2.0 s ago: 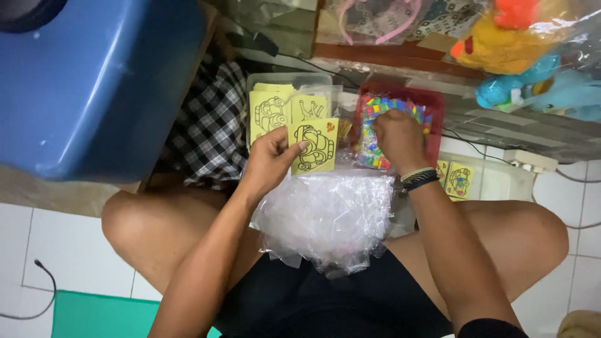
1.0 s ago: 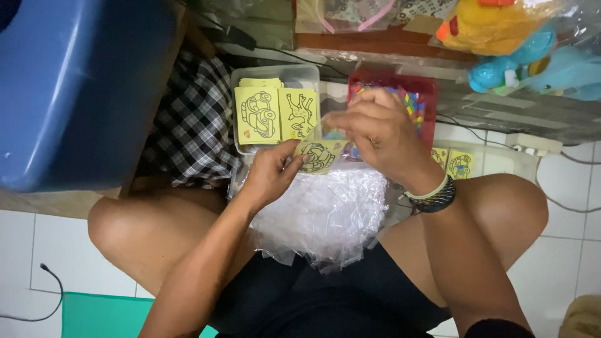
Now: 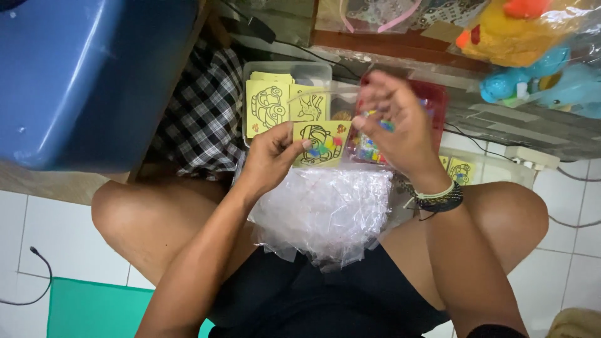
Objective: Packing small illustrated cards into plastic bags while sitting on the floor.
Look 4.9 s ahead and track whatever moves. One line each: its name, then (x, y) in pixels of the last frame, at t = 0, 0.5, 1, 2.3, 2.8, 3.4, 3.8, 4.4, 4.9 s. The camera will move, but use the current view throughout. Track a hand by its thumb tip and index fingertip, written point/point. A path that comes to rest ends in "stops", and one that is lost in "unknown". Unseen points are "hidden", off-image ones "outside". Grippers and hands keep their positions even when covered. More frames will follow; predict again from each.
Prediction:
yellow card with car drawing: (320, 144) (326, 152) (316, 143) (341, 127) outside (472, 191) (464, 169) stops
clear plastic bag: (322, 131) (327, 144) (317, 142) (343, 128) outside (472, 192) (464, 170) stops
small multicolored paint strip: (325, 149) (320, 168) (307, 162) (356, 153) (596, 196) (462, 203) (460, 200) hidden hidden
left hand: (310, 143)/(297, 151) (307, 133)/(314, 124) (312, 136)/(314, 112) (305, 151)/(305, 145) (289, 187)/(290, 172) (268, 200)/(276, 173) (289, 189)/(298, 169) (305, 178)/(312, 170) (297, 130)/(291, 117)
right hand: (352, 122)/(372, 77) (345, 118)/(342, 129) (346, 117)/(352, 93) (366, 119)/(371, 112) outside (481, 197)/(487, 195) (471, 196)/(488, 195) (595, 124)/(599, 114) (319, 143)/(325, 115)

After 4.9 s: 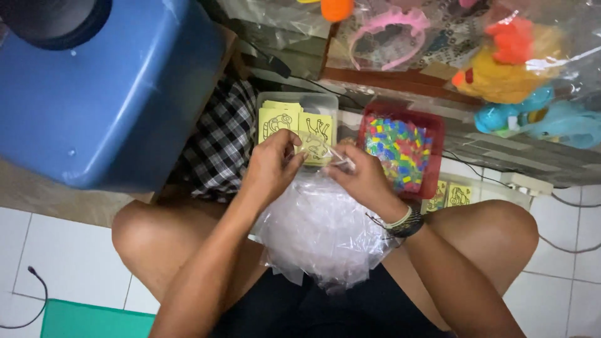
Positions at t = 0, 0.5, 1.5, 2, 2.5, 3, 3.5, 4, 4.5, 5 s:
clear plastic bag: (319, 153) (346, 157) (355, 140) (350, 129) (314, 103) (300, 100) (288, 84) (284, 100) (300, 111) (305, 111)
thin wooden stick: hidden hidden (345, 152) (347, 144) hidden hidden hidden hidden hidden (316, 153)
left hand: (302, 159)/(298, 146) (329, 161)/(294, 101) (339, 154)/(339, 146) (330, 152)/(333, 139) (304, 119)/(298, 109) (295, 119)/(296, 108) (287, 105)/(291, 94) (288, 110)/(285, 97) (293, 120)/(298, 106) (298, 114)/(300, 97)
right hand: (323, 173)/(330, 146) (367, 140)/(367, 135) (386, 121)/(394, 102) (354, 152)/(360, 134) (367, 134)/(364, 128) (391, 136)/(393, 130) (389, 130)/(389, 124) (328, 134)/(326, 120) (395, 165)/(409, 141) (394, 140)/(402, 122)

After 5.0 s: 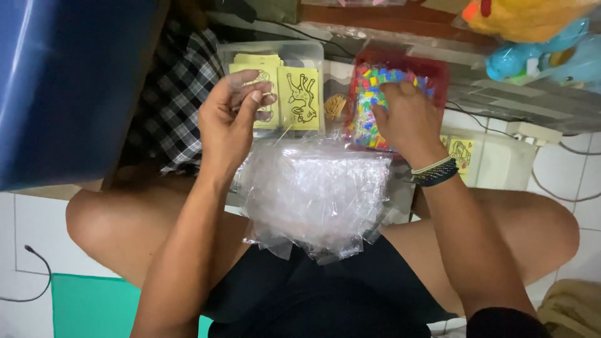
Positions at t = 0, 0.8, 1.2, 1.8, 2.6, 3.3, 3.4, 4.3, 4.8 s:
yellow card with deer drawing: (300, 98) (300, 98) (300, 98) (300, 98) (322, 86) (321, 104) (324, 97) (306, 127) (409, 56)
clear plastic bag: (263, 89) (290, 98) (252, 81) (239, 84) (258, 86) (295, 101) (277, 88) (297, 105) (304, 111)
thin wooden stick: (282, 136) (303, 143) (278, 126) (275, 134) hidden hidden hidden hidden hidden
left hand: (256, 94)/(256, 73) (277, 101)/(280, 84) (254, 88)/(257, 73) (230, 81)/(239, 66) (243, 91)/(251, 74) (289, 116)/(298, 101) (273, 104)/(279, 90) (288, 116)/(295, 100) (302, 129)/(309, 105)
right hand: (374, 110)/(382, 89) (398, 125)/(394, 114) (309, 119)/(301, 85) (303, 112)/(305, 111) (353, 103)/(343, 96) (339, 115)/(338, 98) (345, 104)/(348, 84) (323, 123)/(324, 125) (432, 68)/(443, 60)

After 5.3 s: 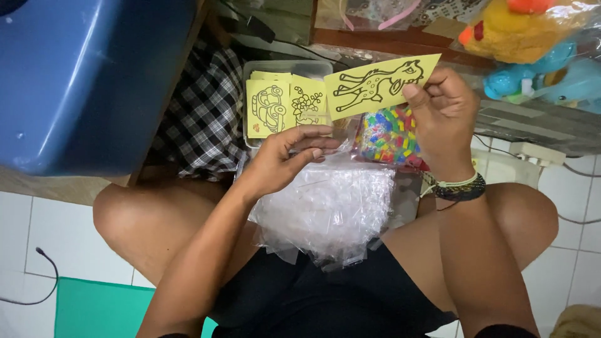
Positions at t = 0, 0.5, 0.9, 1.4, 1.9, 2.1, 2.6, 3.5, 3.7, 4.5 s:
yellow card with deer drawing: (380, 85) (349, 123) (328, 146) (314, 162) (332, 126) (333, 125) (301, 124) (297, 129) (294, 126) (318, 138)
clear plastic bag: (327, 130) (339, 129) (331, 141) (322, 145) (342, 112) (343, 111) (307, 107) (302, 111) (300, 109) (326, 124)
left hand: (318, 150)/(331, 128) (320, 150)/(328, 135) (321, 150)/(328, 140) (316, 145)/(326, 131) (319, 154)/(322, 145) (317, 153)/(318, 142) (296, 130)/(297, 122) (293, 130)/(289, 128) (292, 129)/(287, 128) (308, 144)/(307, 137)
right hand: (407, 86)/(409, 84) (379, 110)/(379, 108) (354, 129)/(344, 121) (333, 146)/(351, 102) (365, 109)/(370, 108) (375, 103)/(374, 114) (380, 102)/(378, 94) (402, 125)/(403, 124) (403, 120)/(402, 114) (418, 111)/(433, 100)

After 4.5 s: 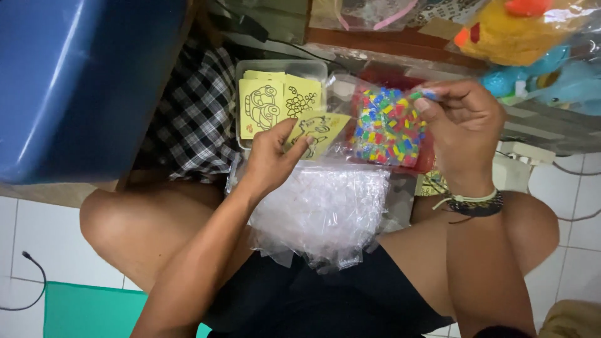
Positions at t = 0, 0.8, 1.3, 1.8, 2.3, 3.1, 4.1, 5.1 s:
yellow card with deer drawing: (316, 134) (318, 145) (320, 139) (331, 116) (316, 152) (307, 151) (559, 133) (463, 229)
clear plastic bag: (325, 120) (324, 135) (326, 129) (341, 101) (319, 141) (310, 150) (561, 131) (464, 229)
small multicolored paint strip: (421, 95) (336, 136) (324, 155) (330, 147) (319, 170) (315, 173) (548, 165) hidden
left hand: (307, 141)/(305, 133) (313, 151)/(312, 145) (316, 148)/(315, 137) (323, 151)/(319, 138) (306, 126)/(302, 106) (305, 134)/(299, 135) (314, 169)/(317, 165) (289, 193)/(300, 163)
right hand: (418, 107)/(434, 95) (344, 133)/(345, 110) (350, 122)/(348, 118) (375, 102)/(371, 102) (346, 122)/(345, 111) (333, 133)/(336, 131) (572, 118)/(590, 118) (474, 234)/(479, 232)

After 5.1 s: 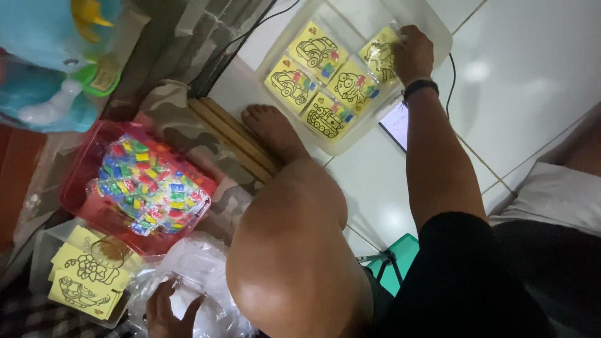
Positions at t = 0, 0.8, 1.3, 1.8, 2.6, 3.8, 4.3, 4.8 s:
left hand: (203, 300)/(173, 282) outside outside outside outside outside outside outside
right hand: (397, 43)/(399, 32) outside outside outside outside outside outside outside

